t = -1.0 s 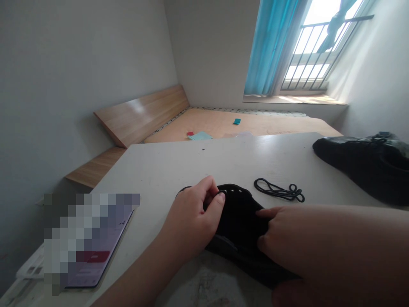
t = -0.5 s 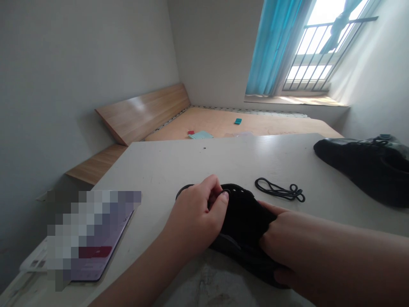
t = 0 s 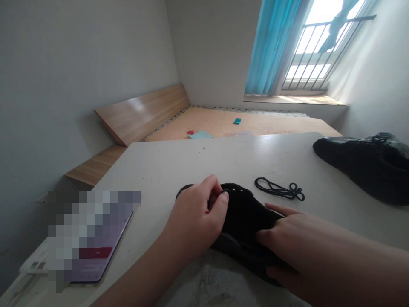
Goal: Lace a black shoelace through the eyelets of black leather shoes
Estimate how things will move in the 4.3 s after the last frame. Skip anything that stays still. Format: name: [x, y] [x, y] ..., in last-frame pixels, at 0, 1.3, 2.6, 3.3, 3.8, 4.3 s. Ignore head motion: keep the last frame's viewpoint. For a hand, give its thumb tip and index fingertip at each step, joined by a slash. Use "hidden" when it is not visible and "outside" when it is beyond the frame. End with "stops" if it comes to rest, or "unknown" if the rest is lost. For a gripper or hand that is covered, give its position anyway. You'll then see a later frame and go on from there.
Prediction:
black leather shoe: [239, 232] [241, 232] [248, 231] [247, 237] [228, 234] [237, 236]
black shoelace: [281, 189] [281, 189] [281, 189] [281, 189] [281, 189] [270, 201]
left hand: [225, 193]/[218, 203] [225, 193]/[219, 204] [241, 215]/[235, 207] [240, 232]/[254, 216] [236, 217]/[244, 233] [202, 174]/[210, 177]

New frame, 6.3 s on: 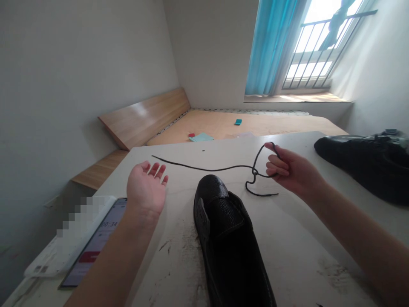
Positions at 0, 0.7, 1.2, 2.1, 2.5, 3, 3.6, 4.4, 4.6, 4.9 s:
black shoelace: [253, 171] [249, 194] [238, 186] [214, 168] [224, 178] [218, 176] [218, 179] [220, 179] [220, 179] [217, 179]
left hand: [151, 163]/[151, 165] [222, 183]/[224, 196] [194, 165]/[195, 184] [158, 159]/[158, 149] [235, 212]/[236, 216] [226, 201]/[229, 188] [223, 200]/[225, 196] [227, 200]/[223, 205] [226, 195]/[221, 199] [213, 175]/[209, 183]
right hand: [272, 149]/[267, 148] [242, 187]/[241, 197] [251, 173]/[259, 196] [279, 150]/[280, 146] [250, 169]/[243, 169] [238, 195]/[239, 200] [235, 199]/[238, 207] [229, 203]/[235, 205] [228, 197]/[236, 202] [232, 192]/[220, 191]

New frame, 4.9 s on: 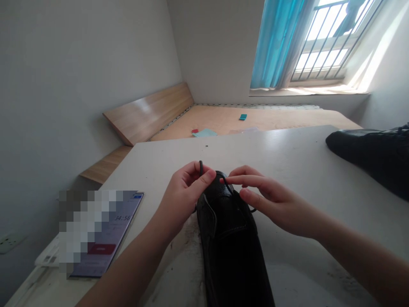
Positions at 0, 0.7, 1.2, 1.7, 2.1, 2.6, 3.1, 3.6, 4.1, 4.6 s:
black shoelace: [220, 175] [178, 196] [180, 168] [192, 189] [200, 174] [188, 185] [182, 192] [194, 184] [196, 186] [198, 186]
left hand: [216, 171]/[212, 179] [146, 147]/[151, 155] [163, 156]/[160, 166] [187, 164]/[194, 165] [205, 173]/[204, 189] [196, 164]/[197, 180] [186, 167]/[182, 179] [198, 202]/[190, 212] [200, 204]/[191, 214] [201, 204]/[190, 212]
right hand: [237, 189]/[223, 187] [169, 185]/[198, 189] [190, 151]/[206, 170] [202, 169]/[214, 181] [208, 173]/[208, 176] [203, 169]/[198, 168] [192, 194]/[213, 194] [208, 213]/[211, 204] [209, 201]/[208, 201] [209, 202]/[208, 204]

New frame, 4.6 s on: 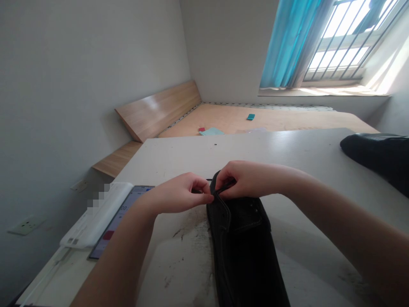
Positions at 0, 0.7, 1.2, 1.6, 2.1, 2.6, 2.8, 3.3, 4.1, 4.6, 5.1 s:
black shoelace: [212, 182] [208, 185] [213, 170] [202, 164] [205, 154] [205, 159] [204, 161] [201, 170] [214, 170] [249, 182] [300, 199]
left hand: [214, 200]/[203, 207] [194, 202]/[199, 202] [215, 175]/[221, 159] [189, 150]/[197, 137] [205, 158]/[208, 150] [217, 169]/[203, 157] [216, 183]/[216, 165] [211, 172]/[210, 173] [196, 151]/[205, 151] [217, 163]/[228, 175] [217, 164]/[230, 167]
right hand: [223, 198]/[221, 200] [227, 161]/[238, 162] [221, 175]/[229, 177] [214, 174]/[217, 176] [223, 165]/[222, 164] [220, 168]/[222, 169] [217, 171]/[218, 174] [212, 175]/[213, 179] [221, 134]/[226, 144] unknown

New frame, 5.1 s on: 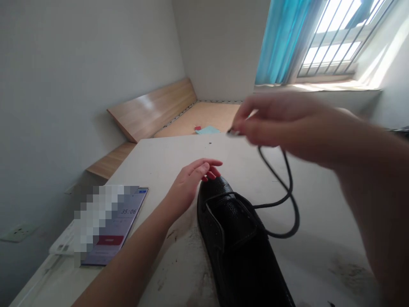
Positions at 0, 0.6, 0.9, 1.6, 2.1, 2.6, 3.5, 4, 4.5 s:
black leather shoe: [237, 240] [237, 240] [237, 240] [237, 240] [237, 240] [238, 240] [238, 239] [240, 241] [242, 253]
black shoelace: [288, 196] [259, 199] [255, 195] [259, 200] [257, 200] [250, 180] [217, 161] [247, 130] hidden
left hand: [208, 163]/[221, 166] [214, 166]/[217, 172] [212, 174]/[215, 169] [215, 171]/[215, 177] [209, 163]/[206, 169] [248, 241]/[261, 186] [214, 179]/[225, 147] [247, 213]/[245, 199] [250, 209]/[244, 201]
right hand: [219, 146]/[224, 152] [211, 165]/[213, 168] [212, 161]/[214, 166] [218, 170]/[213, 177] [215, 164]/[220, 177] [228, 98]/[223, 119] [221, 136]/[236, 148] [249, 70]/[283, 109] unknown

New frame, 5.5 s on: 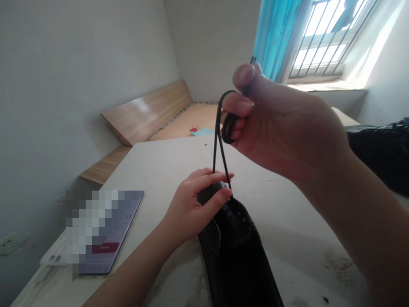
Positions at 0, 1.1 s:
black shoelace: [221, 124] [204, 170]
left hand: [229, 187]/[234, 185] [187, 156]/[190, 172]
right hand: [241, 66]/[246, 83] [196, 159]/[205, 169]

